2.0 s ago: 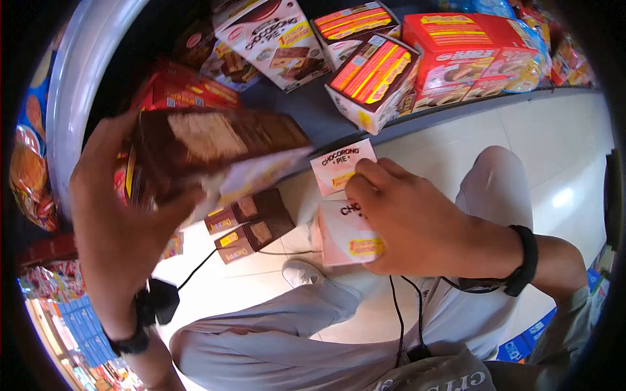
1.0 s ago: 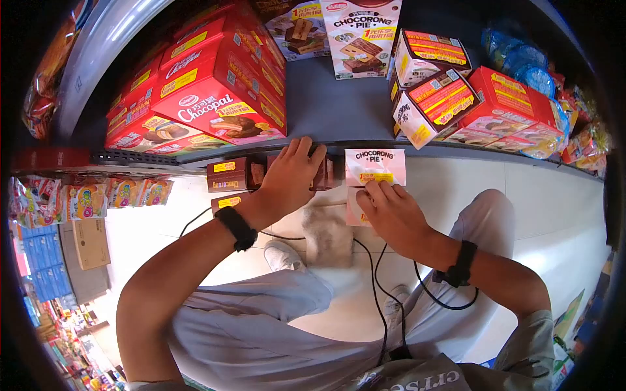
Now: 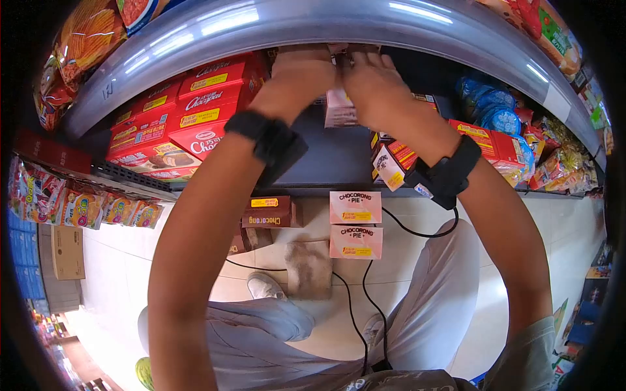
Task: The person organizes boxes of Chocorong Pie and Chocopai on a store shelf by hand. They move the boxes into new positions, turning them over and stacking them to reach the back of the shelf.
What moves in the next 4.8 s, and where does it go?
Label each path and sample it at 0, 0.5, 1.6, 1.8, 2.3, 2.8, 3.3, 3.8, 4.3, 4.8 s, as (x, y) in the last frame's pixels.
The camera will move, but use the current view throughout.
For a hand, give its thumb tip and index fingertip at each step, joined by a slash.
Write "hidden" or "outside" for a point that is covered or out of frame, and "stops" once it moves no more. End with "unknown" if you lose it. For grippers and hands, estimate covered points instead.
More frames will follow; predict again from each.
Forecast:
pink Chocorong Pie box: (342, 101) (341, 149) (415, 216) (408, 210) (413, 211) (418, 211) stops
brown Chocorong box: (298, 78) (298, 79) (280, 231) (284, 249) (284, 239) (273, 238) stops
brown Chocorong box: hidden hidden (314, 62) (314, 62) (314, 62) (308, 67) (303, 64) (314, 65) (314, 177) (241, 272)
pink Chocorong Pie box: (349, 74) (349, 74) (349, 74) (349, 74) (349, 74) (342, 85) (345, 85) (343, 80) (333, 78) (311, 112)
left hand: (322, 67)/(323, 44) (303, 35)/(307, 12) (286, 266)/(288, 200) (274, 270)/(278, 206) (295, 242)/(286, 228) (325, 28)/(313, 14) (322, 21)/(315, 7) (307, 21)/(305, 2) (307, 189)/(256, 133) (194, 304)/(204, 227)
right hand: (360, 102)/(343, 64) (382, 145)/(354, 124) (443, 222)/(437, 204) (430, 216)/(423, 199) (406, 205)/(408, 158) (371, 87)/(363, 81) (362, 75)/(354, 63) (352, 30)/(342, 23) (358, 39)/(352, 26) (378, 96)/(342, 67)

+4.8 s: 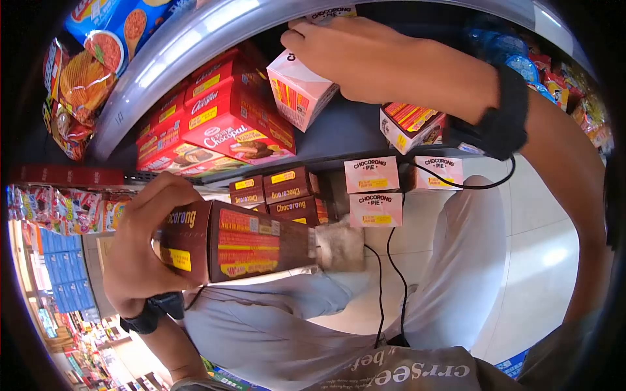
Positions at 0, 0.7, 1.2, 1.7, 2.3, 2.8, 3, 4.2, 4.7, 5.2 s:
brown Chocorong box: (235, 241) (209, 186) (215, 172) (213, 170) hidden hidden hidden hidden hidden (288, 162)
pink Chocorong Pie box: (301, 90) (424, 272) (403, 173) (359, 151) (360, 159) (361, 188) (364, 183) (365, 184) (366, 200) (356, 177)
pink Chocorong Pie box: (333, 14) (333, 14) (333, 14) (333, 14) (333, 14) (346, 30) (340, 33) (346, 42) (348, 34) (362, 29)
left hand: (198, 270)/(195, 205) (189, 212)/(178, 154) (197, 198)/(188, 141) (204, 180)/(200, 133) (301, 21)/(294, 0) (324, 19)/outside (325, 29)/outside (326, 16)/outside (318, 5)/outside (345, 15)/(335, 3)
right hand: (347, 61)/(302, 44) (503, 289)/(503, 206) (462, 226)/(424, 108) (390, 211)/(351, 112) (392, 193)/(407, 116) (400, 216)/(415, 143) (398, 213)/(414, 137) (401, 208)/(416, 133) (410, 216)/(410, 148) (400, 204)/(411, 119)

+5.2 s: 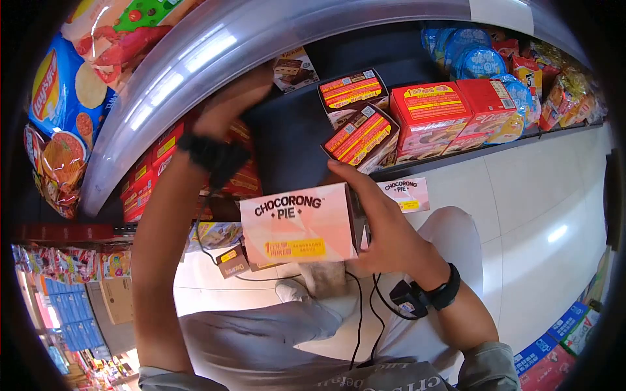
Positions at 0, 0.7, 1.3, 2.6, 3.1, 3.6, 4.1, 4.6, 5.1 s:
brown Chocorong box: (217, 233) (217, 233) (217, 233) (217, 233) (193, 222) (229, 211) (237, 132) (239, 110) (239, 101)
pink Chocorong Pie box: (299, 225) (259, 155) (290, 70) (287, 83) stops
left hand: (275, 58)/(267, 45) (245, 166)/(224, 113) (277, 62)/(268, 23) (176, 231)/(148, 209) (179, 219)/(150, 204) (218, 237)/(178, 188) (249, 153)/(208, 118) (244, 135)/(207, 107) (251, 127)/(210, 97)
right hand: (339, 249)/(336, 165) (346, 224)/(349, 209) (340, 246)/(333, 228) (366, 281)/(369, 275) (279, 278)/(281, 264) (271, 244)/(283, 188) (264, 160)/(279, 130) (266, 139)/(277, 116) (267, 133)/(280, 125)

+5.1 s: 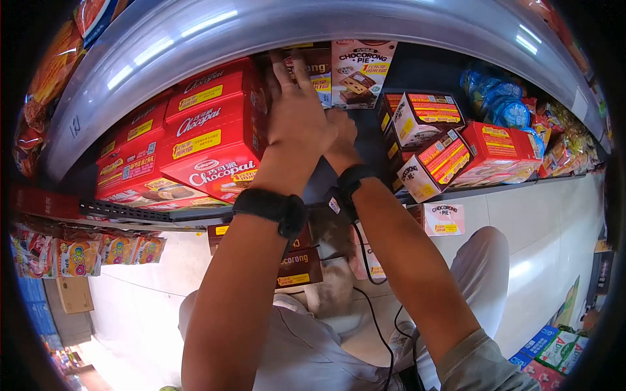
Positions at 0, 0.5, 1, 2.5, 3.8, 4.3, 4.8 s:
brown Chocorong box: (298, 268) (298, 268) (298, 268) (298, 268) (299, 308) (387, 349) (349, 190)
brown Chocorong box: (307, 76) (310, 74) (316, 68) hidden (313, 32) stops
left hand: (327, 110)/(290, 55) (321, 111)/(287, 53) (327, 84)/(295, 43) (336, 90)/(332, 75) (268, 151)/(280, 150) (319, 195)/(316, 187) (317, 148)/(293, 162)
right hand: (311, 126)/(326, 120) (310, 130)/(324, 121) (309, 122)/(323, 115) (314, 108)/(323, 100) (305, 329)/(295, 303) (484, 370)/(511, 372) (388, 202)/(373, 138)

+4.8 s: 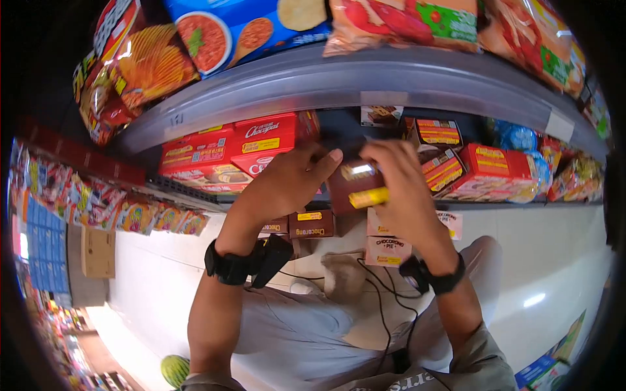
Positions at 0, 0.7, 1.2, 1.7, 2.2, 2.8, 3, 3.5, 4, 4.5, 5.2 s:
brown Chocorong box: (356, 184) (356, 122) (330, 122) (335, 112) (335, 113) (338, 112) (335, 107) (338, 96) stops
pink Chocorong Pie box: (381, 114) (381, 114) (381, 114) (381, 114) (381, 114) (381, 114) (381, 114) (381, 114) (381, 114) (381, 114) (390, 88)
left hand: (337, 157)/(324, 164) (333, 131)/(338, 97) (302, 113)/(297, 100) (314, 120)/(293, 88) (303, 115)/(281, 92) (307, 118)/(290, 86) (307, 118)/(291, 85) (305, 119)/(290, 81) (296, 122)/(287, 86) (298, 117)/(289, 91) (305, 120)/(291, 85)
right hand: (381, 194)/(369, 153) (344, 150)/(378, 119) (347, 142)/(363, 120) (346, 137)/(364, 114) (351, 132)/(363, 111) (321, 142)/(326, 148) (315, 135)/(319, 135) (337, 118)/(346, 127) (344, 113)/(354, 122) (341, 111)/(357, 118) (380, 97)/(414, 101)

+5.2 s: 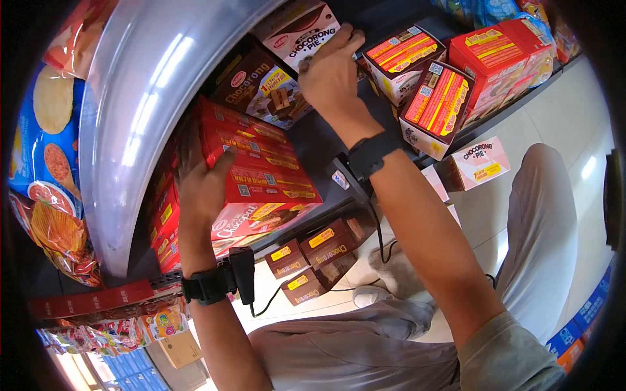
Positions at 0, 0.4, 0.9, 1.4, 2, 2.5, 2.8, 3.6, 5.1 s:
brown Chocorong box: (330, 242) (330, 242) (330, 242) (330, 242) (330, 242) (330, 242) (330, 242) (330, 242) (293, 154)
pink Chocorong Pie box: (305, 41) (305, 46) (303, 52) (306, 56) (304, 54) (301, 55) (299, 52) (304, 54) (319, 53)
left hand: (230, 152)/(197, 124) (226, 152)/(201, 128) (231, 150)/(199, 127) (231, 150)/(194, 122) (234, 151)/(198, 122) (222, 149)/(201, 128) (228, 153)/(198, 131) (225, 153)/(197, 128) (298, 209)/(222, 150)
right hand: (303, 59)/(346, 34) (295, 73)/(338, 46) (318, 32)/(345, 38) (335, 19)/(331, 34) (334, 19)/(329, 33) (337, 12)/(333, 34) (330, 6)/(327, 35) (335, 15)/(337, 35) (373, 209)/(389, 121)

